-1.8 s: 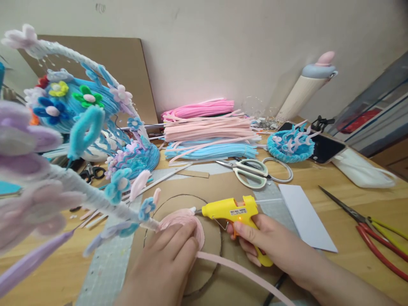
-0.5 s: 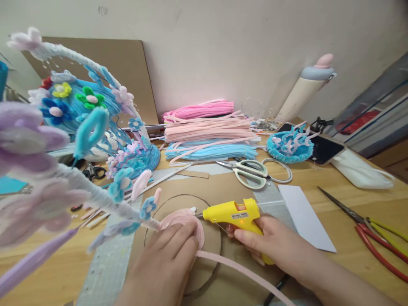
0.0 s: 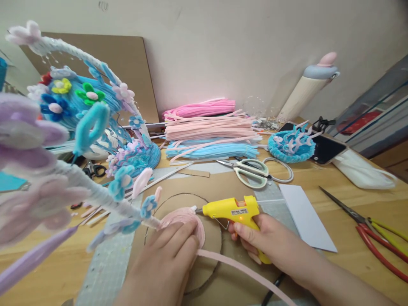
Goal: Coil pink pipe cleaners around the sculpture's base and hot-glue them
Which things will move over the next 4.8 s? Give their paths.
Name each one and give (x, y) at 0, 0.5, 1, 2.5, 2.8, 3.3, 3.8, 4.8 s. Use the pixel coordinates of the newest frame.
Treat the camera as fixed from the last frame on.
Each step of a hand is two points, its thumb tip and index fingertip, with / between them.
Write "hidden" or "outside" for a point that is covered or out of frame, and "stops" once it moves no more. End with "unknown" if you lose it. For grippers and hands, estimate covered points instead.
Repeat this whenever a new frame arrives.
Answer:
yellow hot glue gun: (237, 212) (238, 212) (238, 213) (255, 248) (248, 271) (261, 194) (241, 196) (241, 196)
long pink pipe cleaner: (247, 270) (247, 270) (247, 270) (247, 270) (247, 270) (247, 270) (209, 265) (202, 208)
left hand: (187, 249)/(206, 232) (186, 250)/(205, 233) (185, 251)/(205, 232) (179, 265)/(206, 240) (177, 267)/(207, 242) (178, 265)/(205, 243) (187, 267)/(204, 251) (187, 250)/(198, 222)
right hand: (232, 222)/(232, 235) (230, 222)/(237, 236) (230, 227)/(236, 238) (247, 262)/(235, 247) (252, 284)/(252, 287) (255, 211)/(252, 217) (219, 290)/(199, 281) (216, 219)/(200, 214)

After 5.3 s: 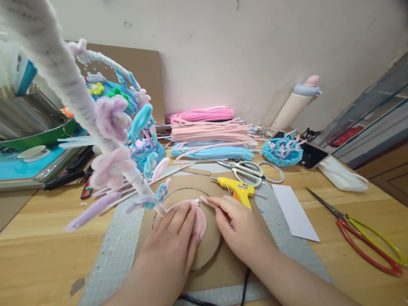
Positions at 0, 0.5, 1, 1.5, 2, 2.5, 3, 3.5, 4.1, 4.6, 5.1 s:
left hand: (193, 234)/(201, 210) (194, 234)/(201, 210) (194, 234)/(202, 210) (194, 234)/(201, 210) (194, 234)/(201, 209) (193, 234)/(201, 209) (185, 222)/(198, 209) (186, 222)/(197, 210) (182, 219)/(196, 204) (185, 209)/(196, 210) (189, 210)/(197, 206)
right hand: (217, 208)/(203, 202) (212, 210)/(201, 207) (211, 212)/(199, 208) (209, 209)/(203, 209) (208, 210)/(200, 210) (208, 213)/(199, 213) (207, 211)/(201, 215) (208, 211)/(200, 212) (213, 212)/(210, 219) (212, 212)/(207, 215) (210, 211)/(206, 215)

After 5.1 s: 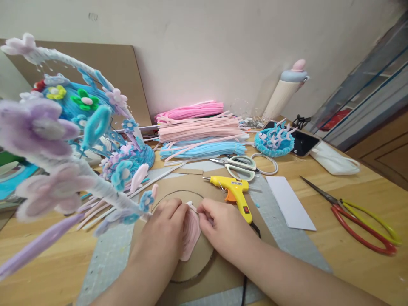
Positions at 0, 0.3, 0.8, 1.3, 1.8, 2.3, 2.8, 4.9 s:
long pink pipe cleaner: (196, 211) (195, 211) (196, 210) (196, 211) (196, 210) (198, 213) (199, 213) (246, 261)
left hand: (181, 215)/(190, 210) (182, 215)/(189, 210) (182, 214)/(190, 211) (180, 215)/(189, 205) (177, 220)/(190, 210) (177, 223)/(192, 210) (177, 216)/(189, 205) outside/(134, 294)
right hand: (203, 214)/(199, 219) (203, 214)/(196, 217) (203, 214)/(199, 217) (202, 215)/(200, 222) (203, 214)/(200, 223) (206, 216)/(199, 221) (211, 219)/(201, 220) outside

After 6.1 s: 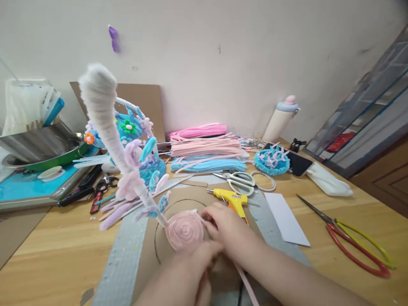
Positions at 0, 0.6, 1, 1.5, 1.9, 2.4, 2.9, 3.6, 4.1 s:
long pink pipe cleaner: (243, 277) (202, 216) (251, 287) (251, 285) (249, 287) (250, 288) (249, 285) (249, 285) (204, 224)
left hand: (202, 273)/(225, 249) (188, 238)/(195, 215) (188, 240)/(196, 215) (188, 239)/(196, 216) (188, 238)/(195, 216) (189, 238)/(196, 217) (190, 236)/(197, 214) (193, 229)/(200, 214) (194, 228)/(199, 215)

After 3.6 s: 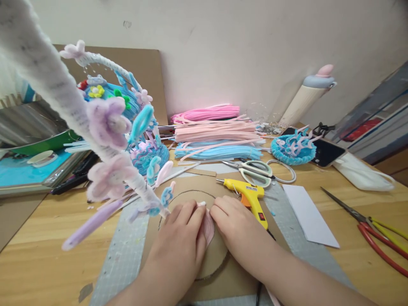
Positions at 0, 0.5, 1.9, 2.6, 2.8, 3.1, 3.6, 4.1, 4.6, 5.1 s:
pipe-cleaner flower stem sculpture with round pink base: (207, 224) (207, 224) (207, 224) (207, 224) (207, 224) (207, 224) (207, 224) (207, 224) (207, 224) (191, 230)
long pink pipe cleaner: (273, 297) (214, 220) (238, 275) (227, 273) (229, 278) (233, 304) outside outside outside outside
left hand: (201, 225)/(209, 208) (202, 225)/(208, 209) (202, 226)/(208, 209) (204, 226)/(209, 209) (205, 225)/(209, 211) (206, 226)/(209, 211) (202, 231)/(211, 215) (197, 233)/(207, 215) (195, 229)/(204, 209) (185, 223)/(173, 239)
right hand: (214, 219)/(212, 226) (217, 219)/(214, 227) (221, 231)/(220, 232) (221, 229)/(213, 229) (221, 229)/(213, 230) (221, 232)/(217, 236) (218, 231)/(211, 234) (215, 240)/(209, 239) stops

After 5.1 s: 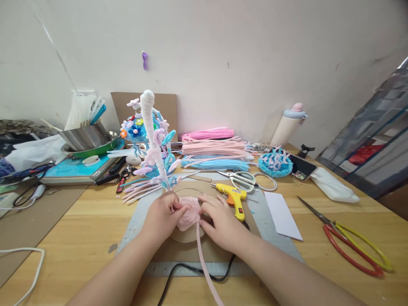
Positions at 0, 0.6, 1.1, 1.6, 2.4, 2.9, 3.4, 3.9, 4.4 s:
pipe-cleaner flower stem sculpture with round pink base: (187, 212) (185, 209) (187, 208) (186, 208) (189, 204) (196, 210) stops
long pink pipe cleaner: (202, 260) (197, 257) (197, 282) (161, 221) (160, 195) stops
left hand: (184, 204)/(175, 212) (164, 201)/(168, 193) (193, 263)/(207, 272) (166, 218)/(162, 215) (186, 223)/(195, 212) (187, 232)/(198, 226) (186, 232)/(201, 227) (182, 235)/(201, 231) (191, 240)/(204, 224)
right hand: (202, 221)/(199, 218) (205, 223)/(198, 219) (222, 230)/(198, 220) (216, 233)/(197, 223) (218, 224)/(202, 206) (213, 228)/(209, 229) (208, 227)/(202, 226) (209, 229)/(201, 224) (206, 226)/(200, 222)

